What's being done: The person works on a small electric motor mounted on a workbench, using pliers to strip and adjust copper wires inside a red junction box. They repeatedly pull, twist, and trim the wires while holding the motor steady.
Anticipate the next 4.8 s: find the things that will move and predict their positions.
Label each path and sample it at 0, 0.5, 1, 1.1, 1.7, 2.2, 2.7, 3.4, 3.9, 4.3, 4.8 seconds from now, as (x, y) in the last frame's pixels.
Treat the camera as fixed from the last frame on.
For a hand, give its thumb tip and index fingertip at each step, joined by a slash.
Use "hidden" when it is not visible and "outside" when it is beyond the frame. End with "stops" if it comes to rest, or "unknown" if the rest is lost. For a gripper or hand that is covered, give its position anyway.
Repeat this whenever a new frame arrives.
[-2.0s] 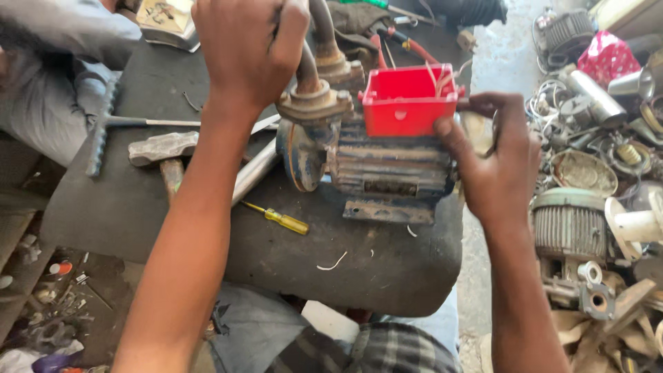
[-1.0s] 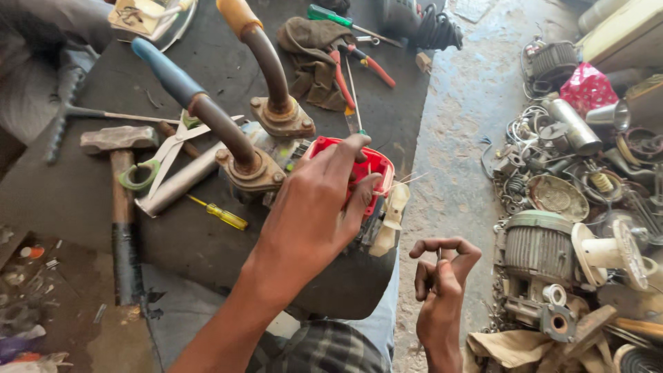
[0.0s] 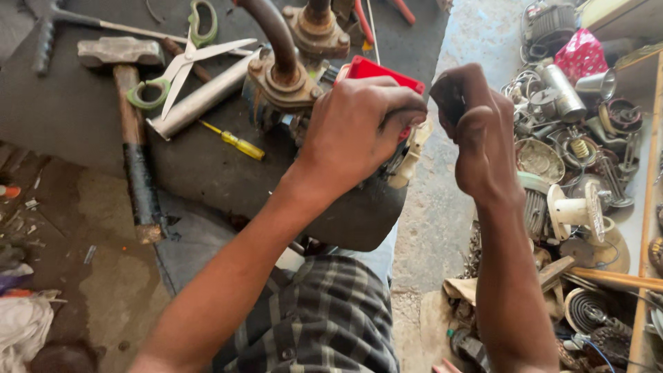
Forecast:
dark flat hacksaw blade: (448, 106) (466, 116) (506, 154) (484, 170) (501, 126) (502, 139) (543, 152) (464, 130) (468, 90) (478, 102) (452, 98)
thin copper lead wire: (441, 109) (443, 107) (445, 105) (448, 103) (445, 112) (442, 95) (437, 104) (415, 117) (410, 99) (412, 104) (441, 90)
thin copper lead wire: hidden hidden hidden hidden hidden (440, 101) (439, 131) hidden hidden hidden hidden
left hand: (413, 114)/(421, 102) (414, 115)/(418, 105) (416, 107)/(421, 100) (415, 108)/(422, 98) (412, 113)/(420, 101) (418, 105)/(415, 99) (420, 102)/(408, 98) (405, 95)/(393, 90) (406, 89)/(399, 82) (401, 77)/(392, 75) (393, 108)/(411, 57)
right hand: (478, 116)/(445, 99) (425, 101)/(451, 110) (597, 82)/(545, 98) (521, 91)/(479, 103) (474, 88)/(472, 107) (466, 128)/(469, 88) (504, 128)/(524, 78) (415, 121)/(418, 104) (421, 82)/(426, 84) (425, 94)/(433, 91) (410, 86)/(415, 75)

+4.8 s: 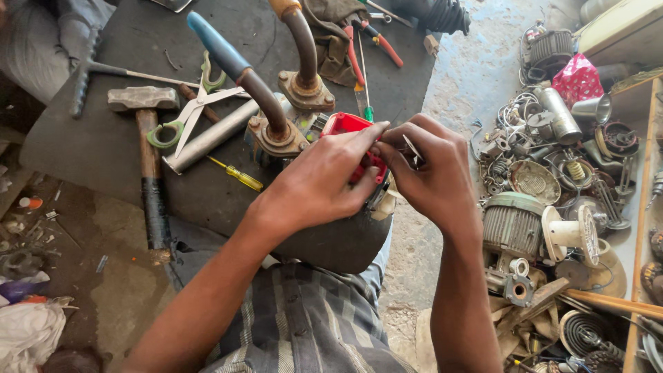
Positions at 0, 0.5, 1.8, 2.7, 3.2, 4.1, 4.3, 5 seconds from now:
dark flat hacksaw blade: (416, 157) (452, 133) (454, 215) (451, 218) (417, 172) (419, 185) (425, 201) (417, 186)
thin copper lead wire: (410, 147) hidden (401, 119) (404, 134) stops
thin copper lead wire: hidden hidden (393, 113) hidden hidden (416, 182) (414, 193) (423, 186)
left hand: (367, 164)/(382, 124) (374, 157)/(386, 136) (390, 130)/(384, 95) (386, 168)/(391, 153) (376, 161)/(385, 154) (376, 167)/(382, 162) stops
right hand: (381, 146)/(385, 137) (403, 116)/(406, 110) (428, 183)/(432, 184) (441, 184)/(462, 178) (402, 177)/(412, 157) (390, 163)/(412, 170) (399, 180)/(420, 188) (385, 172)/(409, 175)

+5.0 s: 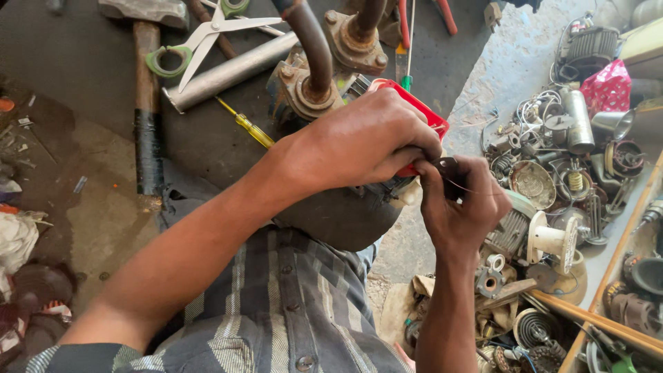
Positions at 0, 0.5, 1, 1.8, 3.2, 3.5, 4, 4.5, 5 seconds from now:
dark flat hacksaw blade: (453, 184) (452, 189) (451, 194) (450, 191) (537, 288) (448, 187) (516, 262) (520, 236) (443, 185)
thin copper lead wire: (464, 189) (437, 174) (455, 193) (456, 184) (435, 177) (458, 193) (455, 193) stops
right hand: (421, 161)/(446, 170) (513, 226)/(523, 229) (436, 166)/(441, 185) (432, 165)/(441, 183) (537, 251)/(529, 262) (412, 177)/(444, 183) (501, 233)/(511, 241) (497, 202)/(503, 215) (423, 165)/(441, 182)

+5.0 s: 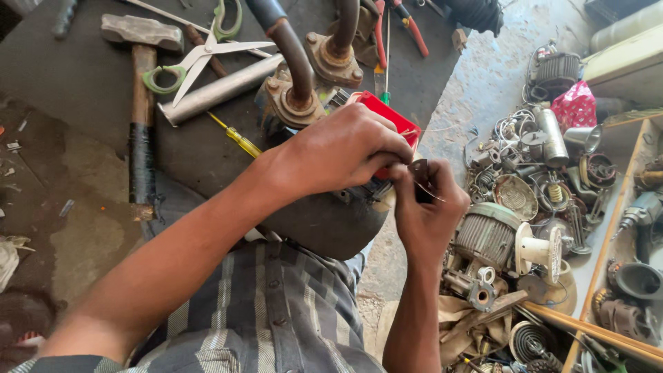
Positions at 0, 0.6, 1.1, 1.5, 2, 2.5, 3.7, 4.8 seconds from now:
dark flat hacksaw blade: (421, 186) (416, 206) (423, 262) (401, 244) (411, 260) hidden (441, 158) (460, 247)
thin copper lead wire: (427, 191) (425, 185) (431, 183) (440, 192) (428, 185) (429, 183) hidden (421, 182)
right hand: (402, 169)/(419, 184) (404, 176)/(415, 183) (489, 200)/(464, 211) (423, 170)/(410, 186) (479, 193)/(454, 200) (574, 240)/(529, 260) (406, 190)/(440, 156) (458, 236)/(443, 224)

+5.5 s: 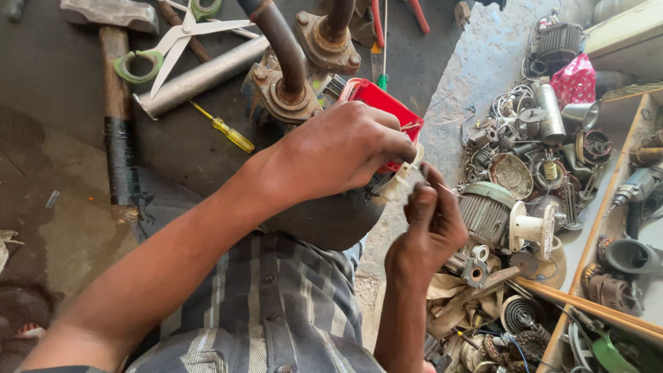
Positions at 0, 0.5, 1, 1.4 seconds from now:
dark flat hacksaw blade: (430, 202) (419, 266) (402, 246) (403, 268)
thin copper lead wire: (416, 169) (427, 184) (425, 170) (430, 184)
right hand: (427, 188)/(432, 169) (462, 249)/(460, 213) (448, 191)/(437, 179) (424, 229)/(437, 189)

